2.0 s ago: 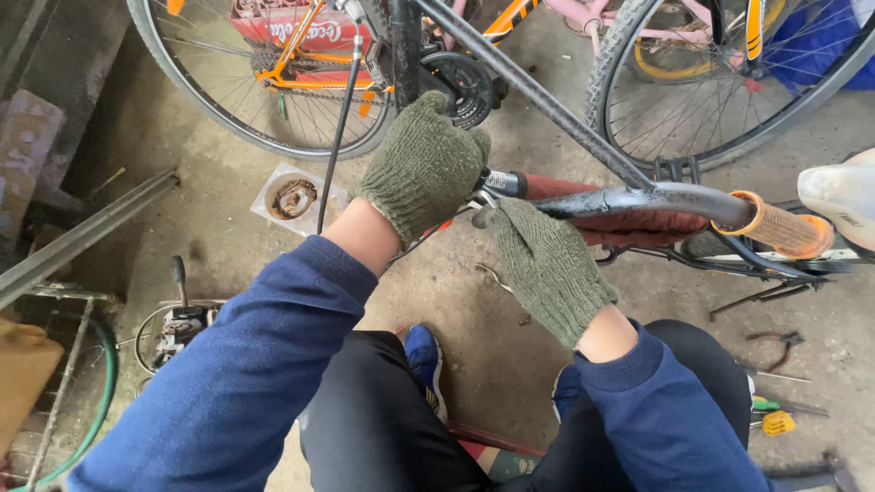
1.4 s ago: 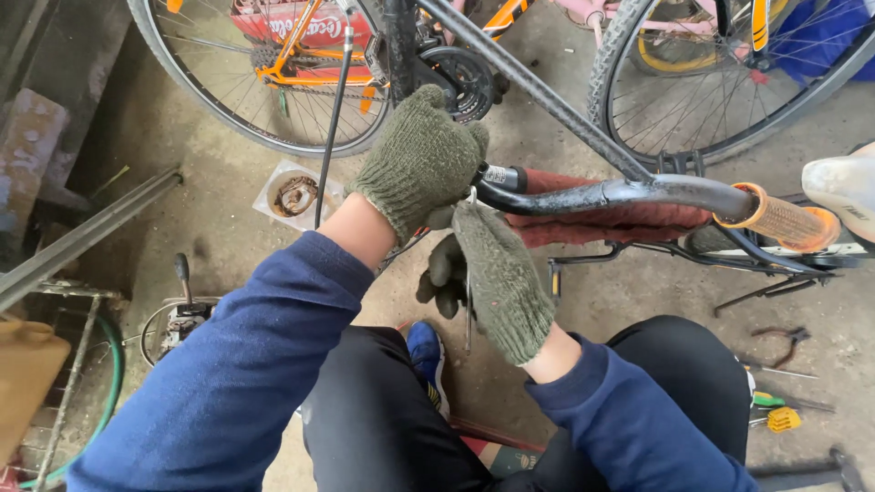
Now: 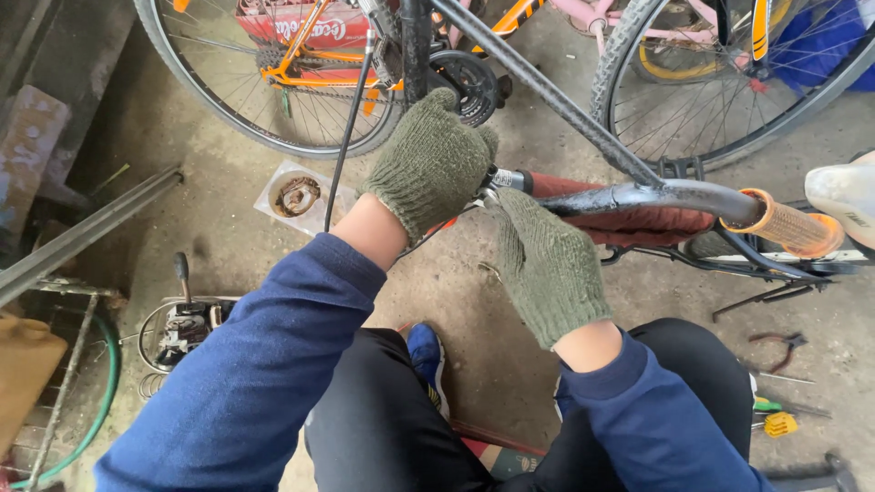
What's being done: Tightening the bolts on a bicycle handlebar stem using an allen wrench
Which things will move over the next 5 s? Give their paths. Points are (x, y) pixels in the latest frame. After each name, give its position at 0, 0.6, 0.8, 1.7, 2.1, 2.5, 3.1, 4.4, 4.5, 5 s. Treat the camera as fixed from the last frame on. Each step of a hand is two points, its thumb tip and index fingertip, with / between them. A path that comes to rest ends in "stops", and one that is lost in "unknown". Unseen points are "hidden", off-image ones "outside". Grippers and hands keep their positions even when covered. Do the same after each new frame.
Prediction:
silver allen wrench: (485, 201) (487, 200) (492, 199) (492, 201) (488, 202) (484, 203) (481, 200) (473, 254) (469, 261) (534, 222)
black bicycle handlebar with orange grip: (561, 205) (561, 206) (566, 206) (561, 207) (561, 205) (559, 204) (554, 204) (547, 202) (546, 202) (575, 193)
left hand: (486, 153)/(474, 156) (485, 152)/(472, 156) (487, 154)/(476, 154) (489, 150)/(477, 153) (488, 150)/(475, 154) (486, 153)/(474, 154) (467, 135)/(451, 162) (475, 139)/(467, 139) (479, 132)/(459, 129) (472, 149)/(465, 147)
right hand: (498, 234)/(496, 203) (492, 235)/(502, 209) (502, 239)/(505, 210) (505, 233)/(501, 190) (487, 238)/(500, 215) (507, 232)/(497, 186) (481, 254)/(484, 217) (477, 203)/(467, 202) (481, 204)/(468, 188) (510, 229)/(506, 206)

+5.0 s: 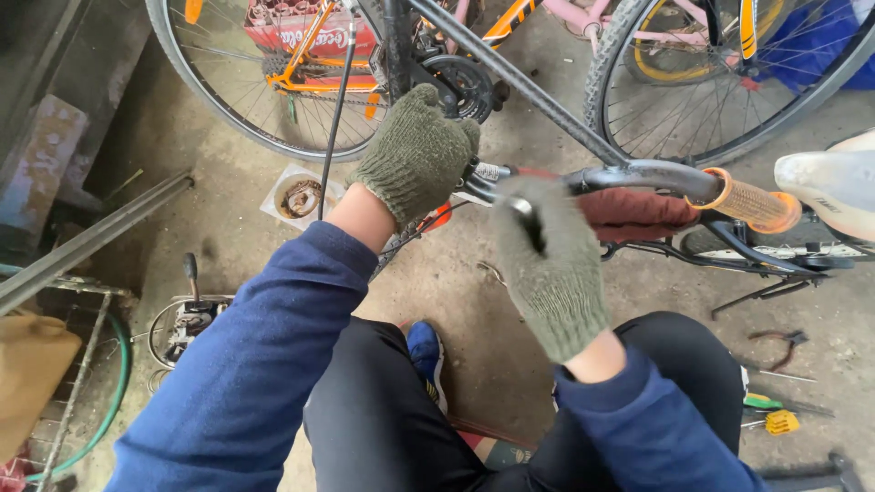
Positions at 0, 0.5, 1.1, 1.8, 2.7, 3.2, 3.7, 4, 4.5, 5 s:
silver allen wrench: (522, 208) (535, 273) (517, 265) (499, 266) (491, 247) (486, 239) (482, 239) (507, 218) (564, 170) (569, 173)
black bicycle handlebar with orange grip: (567, 184) (545, 180) (543, 185) (528, 190) (527, 199) (523, 195) stops
left hand: (467, 142)/(460, 141) (460, 129)/(459, 122) (471, 137)/(499, 116) (441, 111)/(432, 94) (395, 125)/(426, 94) (452, 162)/(420, 108) (454, 148)/(451, 120) (459, 149)/(459, 130) (461, 149)/(462, 136) (465, 150)/(467, 135)
right hand: (499, 215)/(496, 192) (499, 184)/(505, 166) (495, 178)/(486, 175) (490, 181)/(492, 187) (515, 199)/(499, 175) (469, 188)/(491, 162) (485, 196)/(481, 170) (472, 204)/(482, 172) (584, 156)/(576, 125) (582, 156)/(551, 178)

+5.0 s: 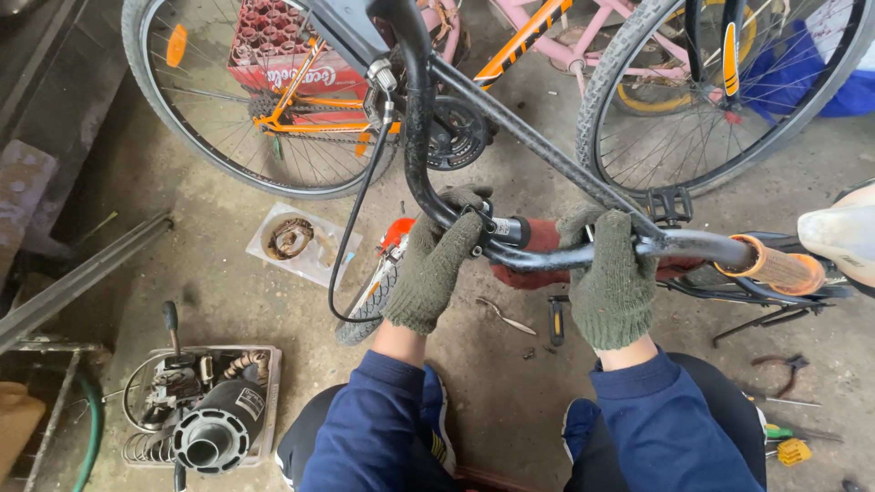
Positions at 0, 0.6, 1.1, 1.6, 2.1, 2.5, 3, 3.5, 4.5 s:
silver allen wrench: (589, 234) (585, 241) (593, 239) hidden hidden hidden (645, 286) (688, 302) (501, 246)
black bicycle handlebar with orange grip: (541, 261) (543, 263) (546, 260) (549, 259) (548, 258) (548, 260) (550, 260) (558, 255) (558, 255)
right hand: (602, 217)/(569, 238) (594, 230)/(572, 238) (565, 274)/(585, 205) (677, 258)/(667, 230) (642, 253)/(639, 244) (627, 267)/(628, 260) (607, 280)/(612, 268) (651, 320)/(682, 273) (519, 288)/(518, 253)

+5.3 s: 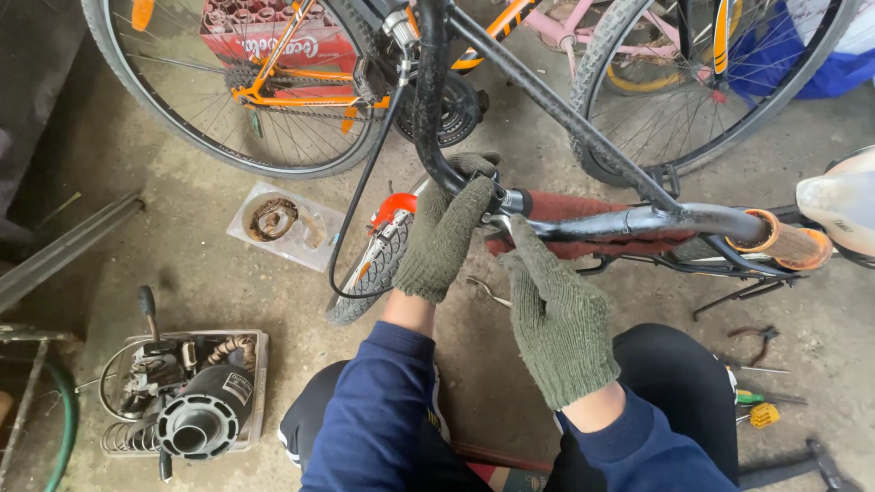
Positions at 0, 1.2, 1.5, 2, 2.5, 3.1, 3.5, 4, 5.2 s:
silver allen wrench: (502, 221) (505, 223) (501, 218) (496, 218) (495, 285) (527, 215) (502, 214) (504, 217) (481, 335)
black bicycle handlebar with orange grip: (558, 231) (589, 228) (596, 224) (591, 226) (570, 228) (605, 220) (587, 223) (588, 226) (576, 228)
right hand: (508, 270)/(512, 228) (527, 267)/(534, 210) (517, 232)/(521, 210) (509, 236)/(511, 218) (494, 218)/(491, 213) (520, 225)/(528, 208) (508, 228)/(515, 205) (510, 232)/(512, 205) (527, 228)/(510, 210)

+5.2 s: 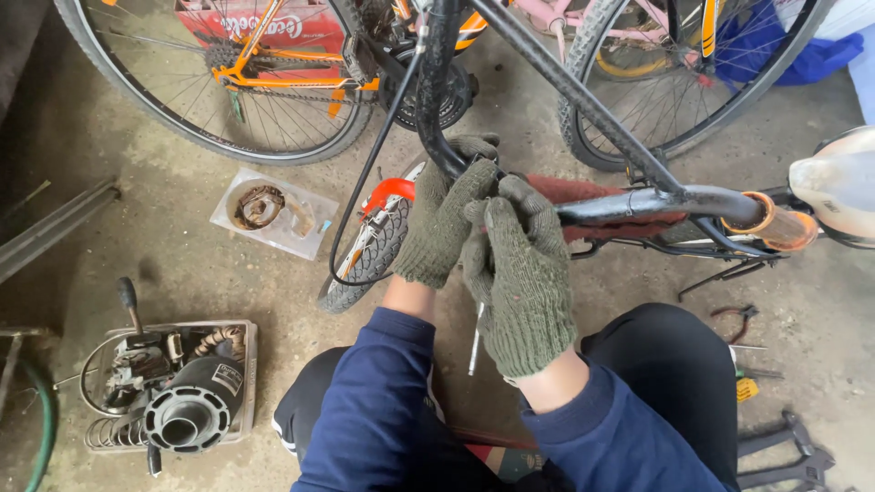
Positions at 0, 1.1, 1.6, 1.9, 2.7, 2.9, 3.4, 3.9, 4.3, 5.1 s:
silver allen wrench: (480, 321) (519, 197) (501, 204) (499, 203) (456, 339) (470, 292) (520, 204) (504, 204) (504, 204) (467, 302)
black bicycle handlebar with orange grip: (574, 213) (604, 209) (590, 210) (588, 209) (563, 216) (561, 214) (581, 208) (579, 212) (578, 213) (559, 217)
left hand: (487, 156)/(486, 143) (494, 172)/(500, 152) (495, 169)/(499, 150) (503, 162)/(497, 143) (486, 143)/(479, 129) (486, 165)/(485, 146) (495, 162)/(493, 147) (500, 163)/(496, 146) (498, 162)/(495, 146) (493, 185)/(498, 162)
right hand: (527, 213)/(509, 194) (529, 215)/(525, 185) (518, 221)/(515, 196) (504, 212)/(513, 192) (509, 199)/(499, 192) (510, 212)/(504, 190) (515, 222)/(515, 194) (511, 223)/(509, 192) (513, 227)/(505, 194) (494, 222)/(498, 183)

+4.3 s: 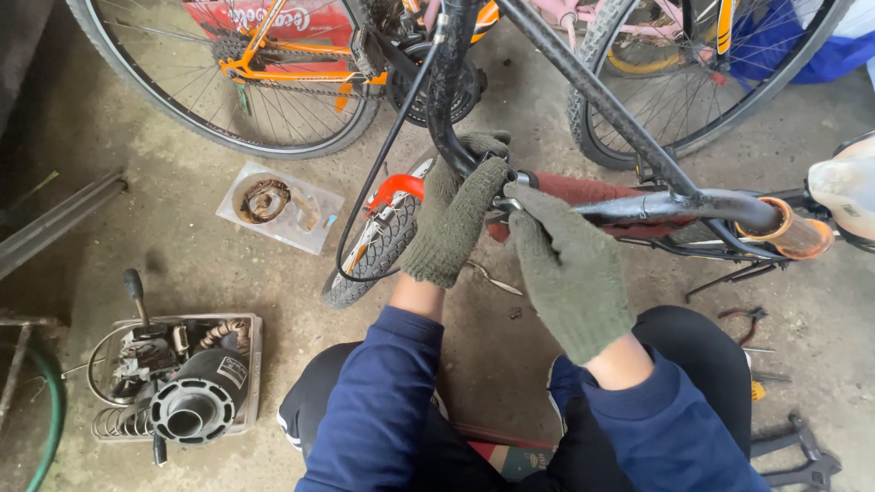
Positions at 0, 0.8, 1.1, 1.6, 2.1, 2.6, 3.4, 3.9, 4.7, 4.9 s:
silver allen wrench: (510, 204) (472, 303) (525, 228) (512, 206) (510, 206) (534, 241) (463, 262) (428, 241) (519, 218) (516, 216)
black bicycle handlebar with orange grip: (585, 213) (566, 218) (570, 215) (583, 214) (575, 217) (566, 220) (562, 223) (567, 222) (569, 214) (570, 214)
left hand: (504, 161)/(501, 145) (499, 185)/(504, 161) (501, 167)/(500, 149) (507, 163)/(503, 146) (507, 161)/(501, 145) (511, 170)/(504, 148) (485, 181)/(489, 164) (486, 178)/(494, 162) (508, 165)/(504, 151) (506, 163)/(503, 150)
right hand: (518, 227)/(511, 194) (500, 223)/(504, 182) (509, 241)/(513, 199) (500, 243)/(512, 208) (503, 219)/(500, 190) (534, 280)/(513, 278) (395, 402)/(389, 379) (382, 374)/(373, 325) (531, 250)/(526, 221) (530, 254)/(524, 220)

